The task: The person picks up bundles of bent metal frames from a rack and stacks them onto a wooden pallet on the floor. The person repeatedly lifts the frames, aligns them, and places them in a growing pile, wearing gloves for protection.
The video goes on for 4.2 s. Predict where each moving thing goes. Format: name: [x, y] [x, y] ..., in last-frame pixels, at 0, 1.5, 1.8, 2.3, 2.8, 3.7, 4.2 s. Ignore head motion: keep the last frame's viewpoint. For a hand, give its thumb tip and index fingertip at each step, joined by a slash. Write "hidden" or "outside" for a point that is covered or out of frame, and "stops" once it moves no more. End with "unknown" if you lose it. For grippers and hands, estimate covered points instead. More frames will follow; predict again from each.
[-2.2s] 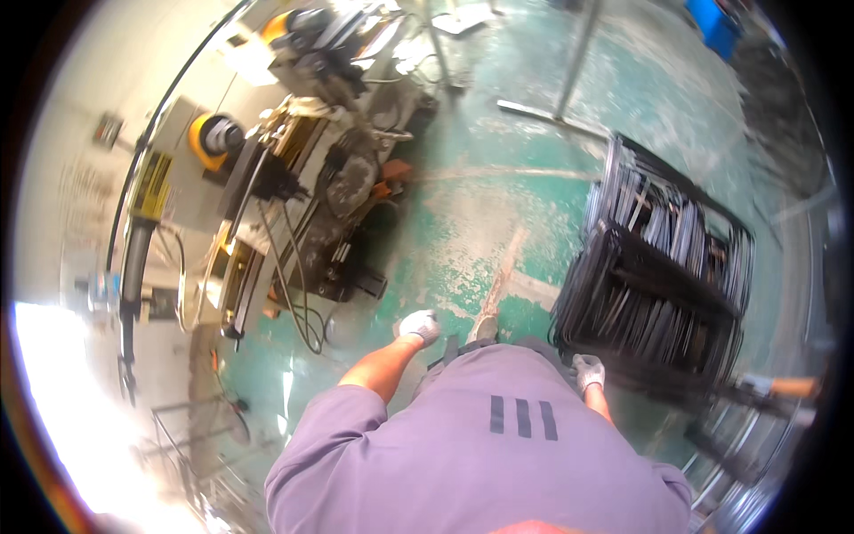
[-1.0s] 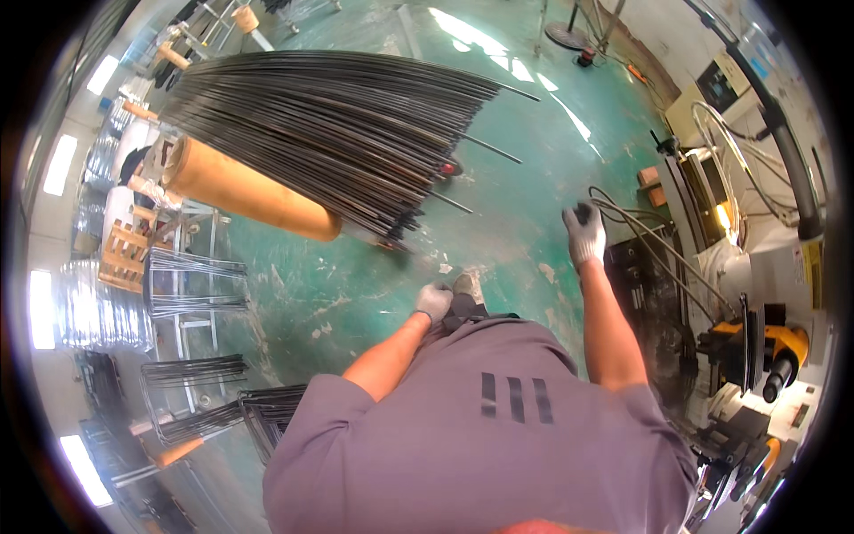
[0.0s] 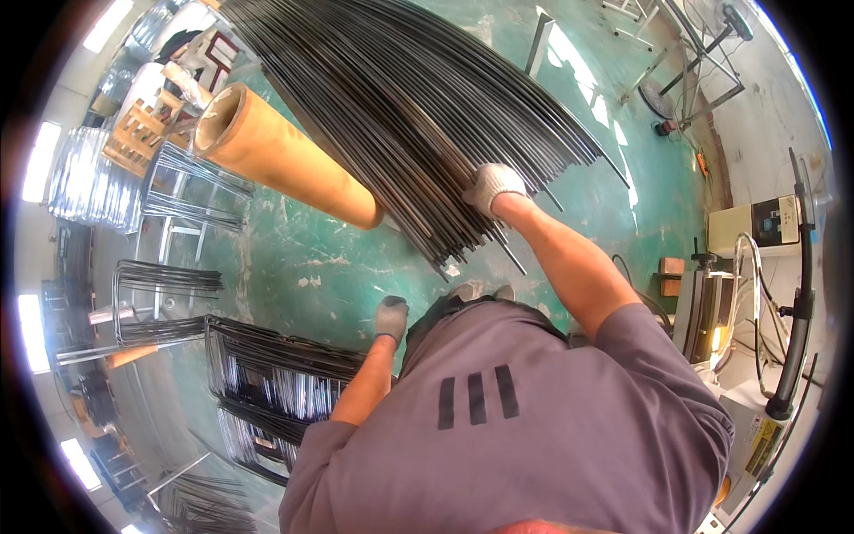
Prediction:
bundle of long dark metal tubes: [420, 120] [542, 359] [580, 435] [639, 487] [672, 473] [674, 461] [679, 460]
left hand: [403, 305]/[404, 301] [475, 177]/[476, 191] [588, 191]/[579, 205] [724, 383]/[721, 384] [733, 341]/[728, 349] [725, 363]/[721, 364] [729, 336]/[726, 343]
right hand: [468, 193]/[479, 187] [578, 441]/[581, 444] [568, 511]/[574, 510] [604, 521]/[605, 518] [650, 517]/[649, 512] [664, 501]/[655, 496] [646, 528]/[642, 525]

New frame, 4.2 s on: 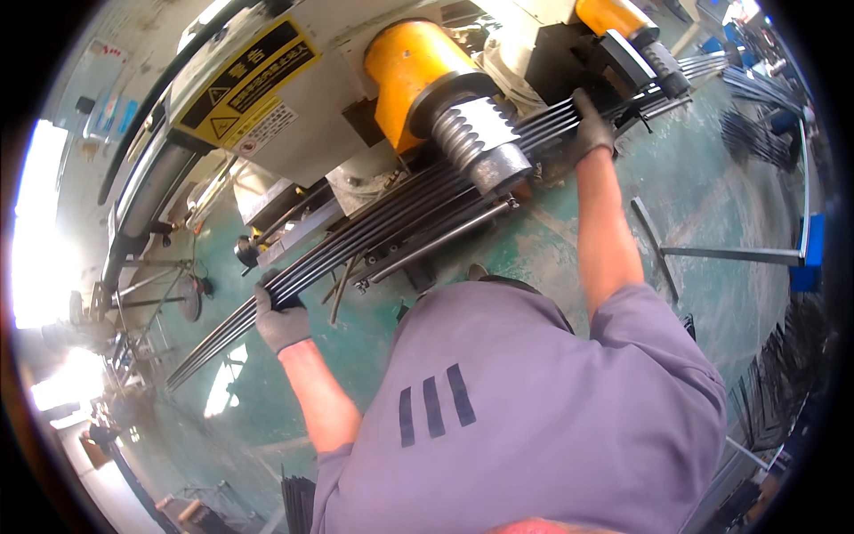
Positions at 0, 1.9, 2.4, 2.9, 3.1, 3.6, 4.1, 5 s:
bundle of long dark metal tubes: [430, 191] [414, 217] [529, 170] stops
left hand: [255, 290]/[263, 274] [177, 380]/[179, 373] [233, 376]/[243, 365] [382, 313]/[382, 312] [388, 301]/[390, 304] [436, 299]/[431, 294] [409, 286]/[412, 283] [264, 285]/[266, 265]
right hand: [573, 93]/[570, 99] [533, 284]/[534, 295] [524, 261]/[523, 271] [555, 226]/[557, 235] [566, 233]/[564, 242] [572, 195]/[574, 206] [583, 248]/[583, 254] [623, 102]/[614, 98]

